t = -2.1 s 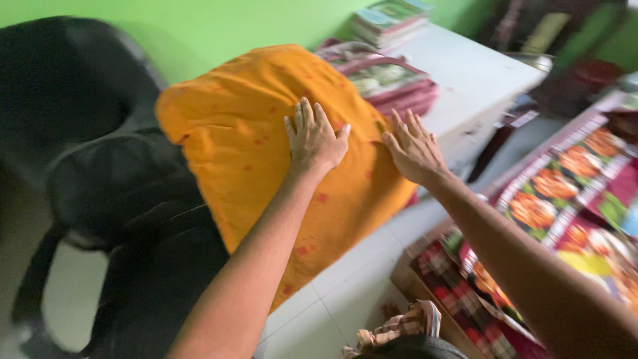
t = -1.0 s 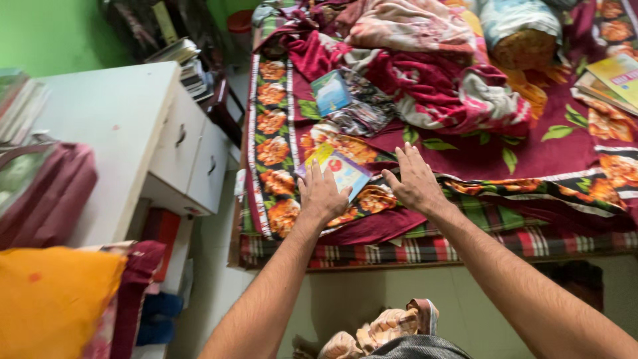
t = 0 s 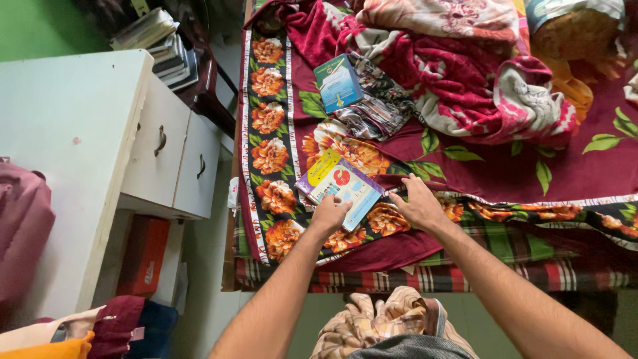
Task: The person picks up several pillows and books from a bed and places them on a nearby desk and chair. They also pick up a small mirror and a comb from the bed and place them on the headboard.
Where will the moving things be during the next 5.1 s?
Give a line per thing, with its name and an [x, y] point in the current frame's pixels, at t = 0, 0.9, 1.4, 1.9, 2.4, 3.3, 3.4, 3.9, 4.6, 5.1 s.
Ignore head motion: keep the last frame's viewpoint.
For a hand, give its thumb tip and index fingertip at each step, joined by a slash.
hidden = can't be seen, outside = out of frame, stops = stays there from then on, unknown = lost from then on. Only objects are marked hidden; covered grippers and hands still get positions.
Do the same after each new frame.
yellow and purple textbook: [339, 187] [339, 187] [345, 177] [353, 185] [349, 165] [294, 232] [268, 239] [112, 244] outside outside
left hand: [350, 202]/[337, 201] [324, 204]/[325, 206] [338, 207]/[335, 205] [341, 205]/[332, 205] [343, 198]/[337, 191] [256, 278]/[253, 248] [235, 286]/[230, 257] [141, 280]/[159, 256] outside/[11, 202] outside
right hand: [392, 195]/[405, 177] [380, 183]/[381, 167] [382, 189]/[377, 174] [386, 201]/[384, 199] [380, 181]/[378, 178] [319, 200]/[314, 196] [298, 203]/[292, 196] [186, 195]/[183, 185] [41, 129]/[42, 139] outside

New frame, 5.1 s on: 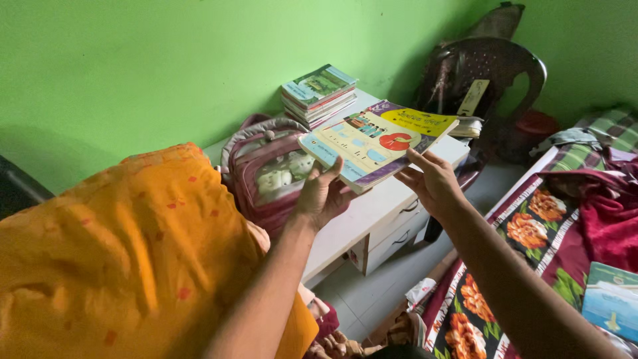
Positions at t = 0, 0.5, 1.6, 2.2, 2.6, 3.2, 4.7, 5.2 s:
yellow and purple textbook: [379, 141] [344, 96] [299, 86] [302, 79] [302, 79] [302, 79] hidden hidden
left hand: [339, 161]/[343, 151] [326, 123]/[320, 109] [299, 111]/[285, 113] [309, 119]/[317, 108] [340, 131]/[345, 114] [428, 204]/[441, 184] [561, 233]/[567, 221] [579, 248]/[575, 252]
right hand: [413, 150]/[404, 148] [373, 109]/[366, 108] [324, 97]/[327, 95] [340, 111]/[340, 111] [366, 117]/[369, 117] [469, 198]/[474, 195] [616, 272]/[625, 276] [626, 296]/[634, 302]

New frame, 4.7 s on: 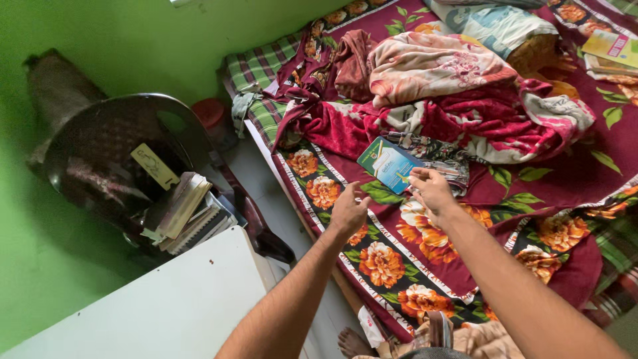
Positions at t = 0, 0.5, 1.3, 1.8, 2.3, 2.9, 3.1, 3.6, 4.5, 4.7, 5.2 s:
blue and green book: [391, 165] [391, 165] [391, 165] [372, 146] [390, 169] [368, 166] [365, 160] [359, 172] [242, 262] [134, 341] outside
left hand: [368, 199]/[356, 183] [372, 174]/[373, 175] [385, 168]/[380, 168] [379, 160]/[379, 162] [402, 186]/[401, 189] [328, 170]/[339, 171] [343, 177]/[339, 171] [339, 205]/[332, 194] [225, 324]/[220, 305] outside outside
right hand: [410, 179]/[412, 172] [416, 167]/[419, 162] [416, 160]/[418, 154] [413, 168]/[415, 163] [407, 174]/[406, 173] [399, 165]/[393, 165] [394, 151]/[387, 153] [396, 159]/[390, 157] [293, 211]/[285, 214] [227, 252]/[223, 250] [135, 338]/[138, 333]

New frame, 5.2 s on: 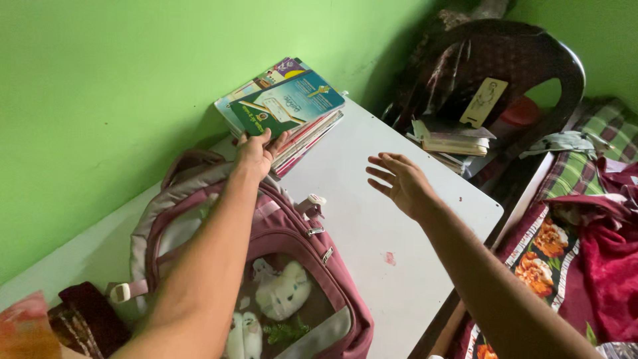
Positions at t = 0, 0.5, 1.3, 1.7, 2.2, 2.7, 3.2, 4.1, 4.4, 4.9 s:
blue and green book: [287, 104] [266, 93] hidden hidden hidden hidden hidden hidden hidden hidden
left hand: [268, 129]/[262, 121] [302, 115]/[263, 110] outside outside unknown
right hand: [385, 156]/[379, 155] [398, 183]/[392, 183] outside outside unknown

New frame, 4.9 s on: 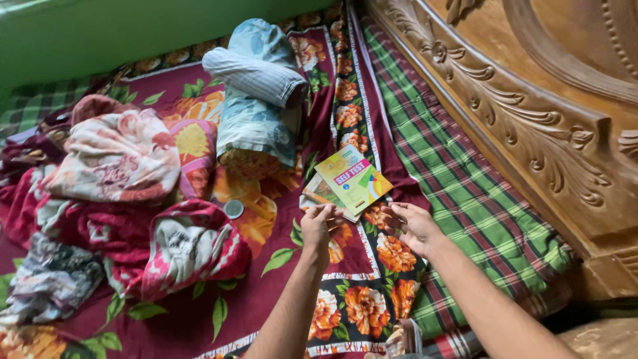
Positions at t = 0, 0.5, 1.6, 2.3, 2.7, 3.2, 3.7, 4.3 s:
orange tiger-cover book: [327, 196] [327, 196] [327, 196] [339, 158] [354, 170] [347, 155] [314, 161] [139, 319]
left hand: [329, 204]/[334, 205] [320, 164]/[322, 166] [334, 169]/[328, 177] [336, 166]/[336, 169] [334, 182]/[335, 183] [289, 152]/[309, 160] [273, 175]/[283, 175] [144, 300]/[148, 285]
right hand: [396, 204]/[392, 204] [375, 175]/[374, 175] [370, 189]/[372, 185] [369, 190]/[371, 188] [383, 187]/[376, 194] [381, 173]/[385, 168] [364, 164]/[365, 155] [241, 241]/[245, 215]

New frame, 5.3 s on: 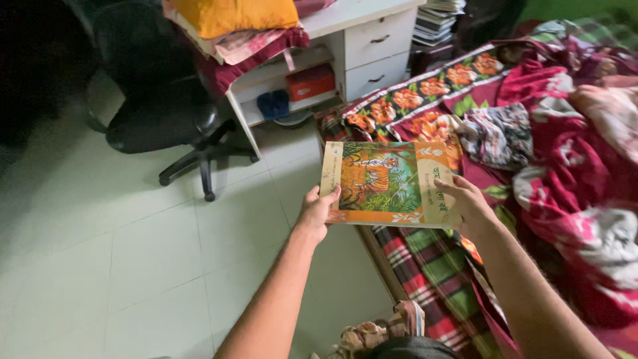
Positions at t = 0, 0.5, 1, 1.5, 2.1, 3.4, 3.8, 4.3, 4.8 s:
orange tiger-cover book: [389, 183] [331, 94] [314, 37] outside outside outside outside outside hidden
left hand: [339, 187]/[337, 185] [291, 110]/[293, 109] [286, 51]/[285, 42] [292, 1]/outside outside outside outside [373, 1]/outside [393, 57]/[409, 50]
right hand: [439, 183]/[435, 178] [378, 89]/[368, 92] [359, 41]/[353, 43] outside outside outside outside [394, 19]/[394, 22] [404, 89]/[405, 89]

